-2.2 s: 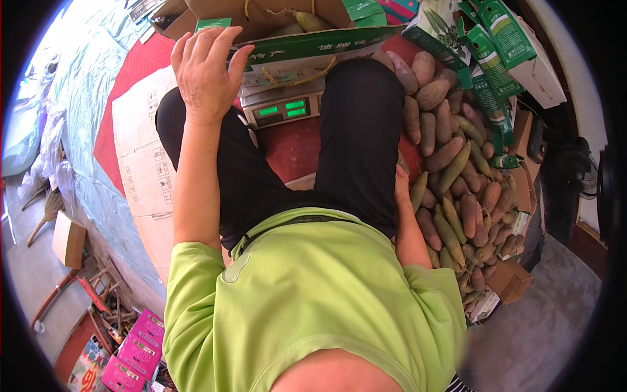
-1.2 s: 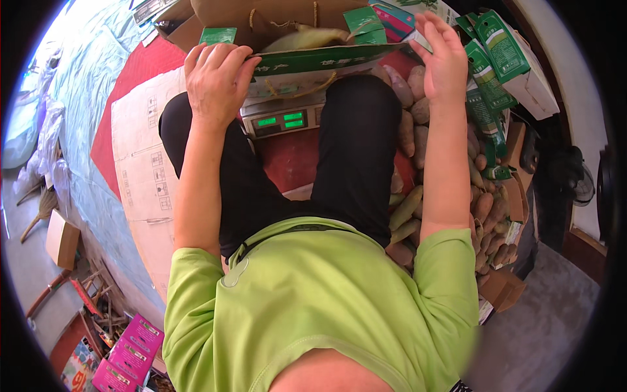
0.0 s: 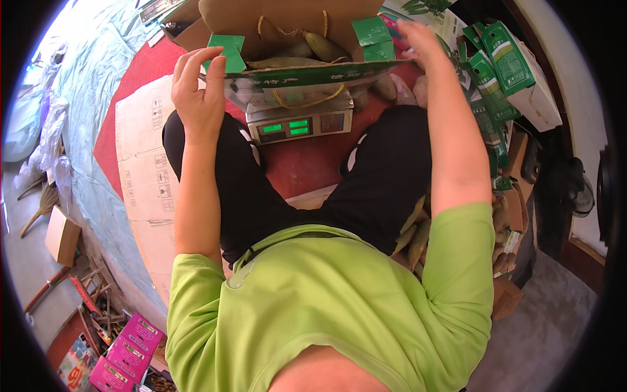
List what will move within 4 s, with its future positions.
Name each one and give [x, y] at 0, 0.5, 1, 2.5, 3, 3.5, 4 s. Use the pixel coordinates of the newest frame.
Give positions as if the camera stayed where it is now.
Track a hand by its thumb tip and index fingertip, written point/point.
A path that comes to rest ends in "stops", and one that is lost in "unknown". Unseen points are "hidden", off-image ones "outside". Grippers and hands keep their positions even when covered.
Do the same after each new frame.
green and white cardboard gift box: [302, 54] [302, 42] [303, 37] [158, 211] [149, 193] stops
green and white cardboard gift box: [519, 73] [519, 73] [519, 73] [519, 73] [519, 73] [519, 73] [534, 86]
left hand: [219, 56]/[218, 50] [212, 45]/[208, 48] [230, 59]/[227, 57] [141, 241]/[148, 234] [134, 228]/[140, 226] [94, 212]/[90, 210] [310, 79]/[321, 57]
right hand: [393, 19]/[393, 24] [391, 43]/[385, 45] [389, 42]/[384, 44] [186, 182]/[192, 157] [162, 123]/[163, 115] [397, 32]/[399, 28] [510, 81]/[515, 75]

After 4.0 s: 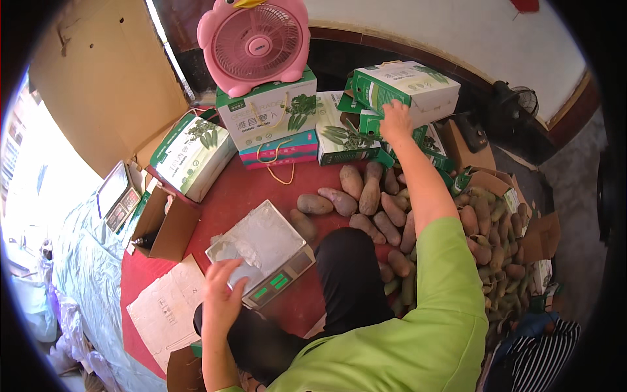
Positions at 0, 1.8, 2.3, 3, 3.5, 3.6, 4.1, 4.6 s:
green and white cardboard gift box: [407, 93] [371, 95] [373, 88] [367, 87] [390, 95] [378, 107] [238, 231] [241, 231]
left hand: [244, 279]/[240, 263] [256, 277]/[252, 262] [255, 276]/[251, 263] [257, 272]/[253, 259] [253, 270]/[248, 255] [252, 267]/[245, 249] [233, 281]/[229, 270] [247, 273]/[247, 263]
right hand: [385, 120]/[384, 110] [336, 139]/[347, 123] [346, 109]/[361, 102] [360, 115]/[366, 114] [462, 97]/[460, 93] [468, 109]/[463, 102] [303, 175]/[302, 173] [303, 197]/[305, 186]

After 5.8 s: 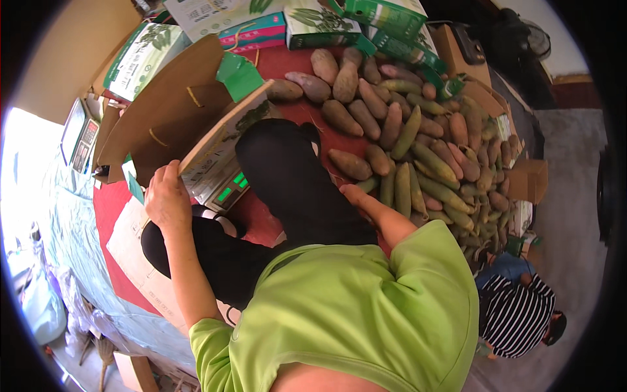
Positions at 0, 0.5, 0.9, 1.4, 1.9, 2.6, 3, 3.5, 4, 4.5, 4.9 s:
green and white cardboard gift box: [191, 127] [192, 124] [190, 125] [189, 124] [190, 128] [174, 136] [181, 125] [188, 126] [190, 123] [193, 126] [188, 126]
long green radish: [403, 189] [403, 189] [403, 189] [394, 159] [374, 129] [173, 125] hidden hidden hidden hidden hidden
long green radish: hidden hidden hidden hidden hidden hidden hidden [405, 154] [400, 149] [395, 146] [374, 103]
left hand: [174, 174]/[175, 162] [174, 178]/[175, 163] [174, 180]/[175, 165] [173, 181]/[174, 164] [179, 179]/[179, 165] [181, 181]/[185, 173] [177, 182]/[178, 171] [177, 181]/[179, 168] [175, 182]/[177, 166] [180, 184]/[182, 168] [183, 180]/[185, 168]
right hand: [336, 198]/[338, 196] [353, 183]/[353, 177] [369, 170]/[369, 159] [392, 171]/[403, 154] [384, 156]/[397, 143] [198, 124]/[178, 103] [173, 152]/[162, 144] [349, 118]/[349, 112] [404, 165]/[414, 150] [398, 159]/[404, 141] [376, 124]/[385, 103]

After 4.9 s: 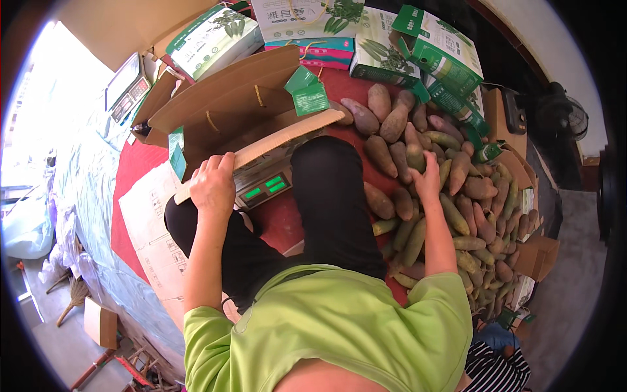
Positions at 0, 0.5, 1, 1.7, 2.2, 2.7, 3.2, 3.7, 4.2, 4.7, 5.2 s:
green and white cardboard gift box: [245, 120] [235, 129] [243, 115] [249, 117] [250, 119] [250, 116] [241, 123] [246, 120] [246, 123] [250, 127] [249, 129]
green and white cardboard gift box: hidden hidden hidden hidden hidden [431, 5] [431, 5] [431, 5] outside outside outside
long green radish: [414, 149] [258, 66] hidden hidden hidden hidden hidden hidden hidden [249, 159] [249, 159]
brownish radish: [403, 203] [403, 203] [403, 203] [403, 203] [404, 200] [405, 200] [388, 117] [275, 123] stops
right hand: [412, 169]/[425, 151] [271, 93]/[265, 45] [211, 131]/[208, 117] [415, 210]/[419, 207] [397, 215]/[412, 204] [401, 209]/[414, 205] [401, 136]/[404, 120] [301, 61]/[301, 53] outside outside outside

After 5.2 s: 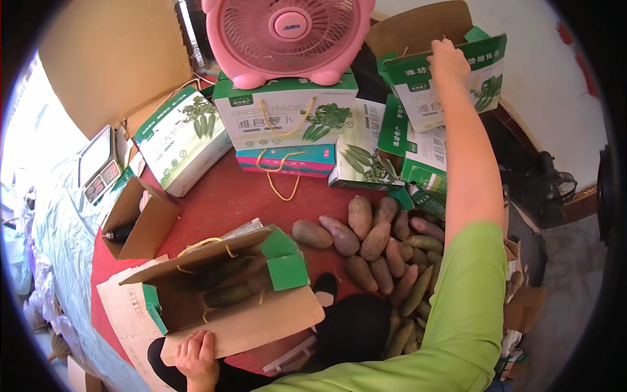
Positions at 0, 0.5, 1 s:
green and white cardboard gift box: [443, 71] [472, 129] [456, 155]
right hand: [433, 53]/[436, 51] [487, 177]/[489, 174] [477, 218]/[480, 212]

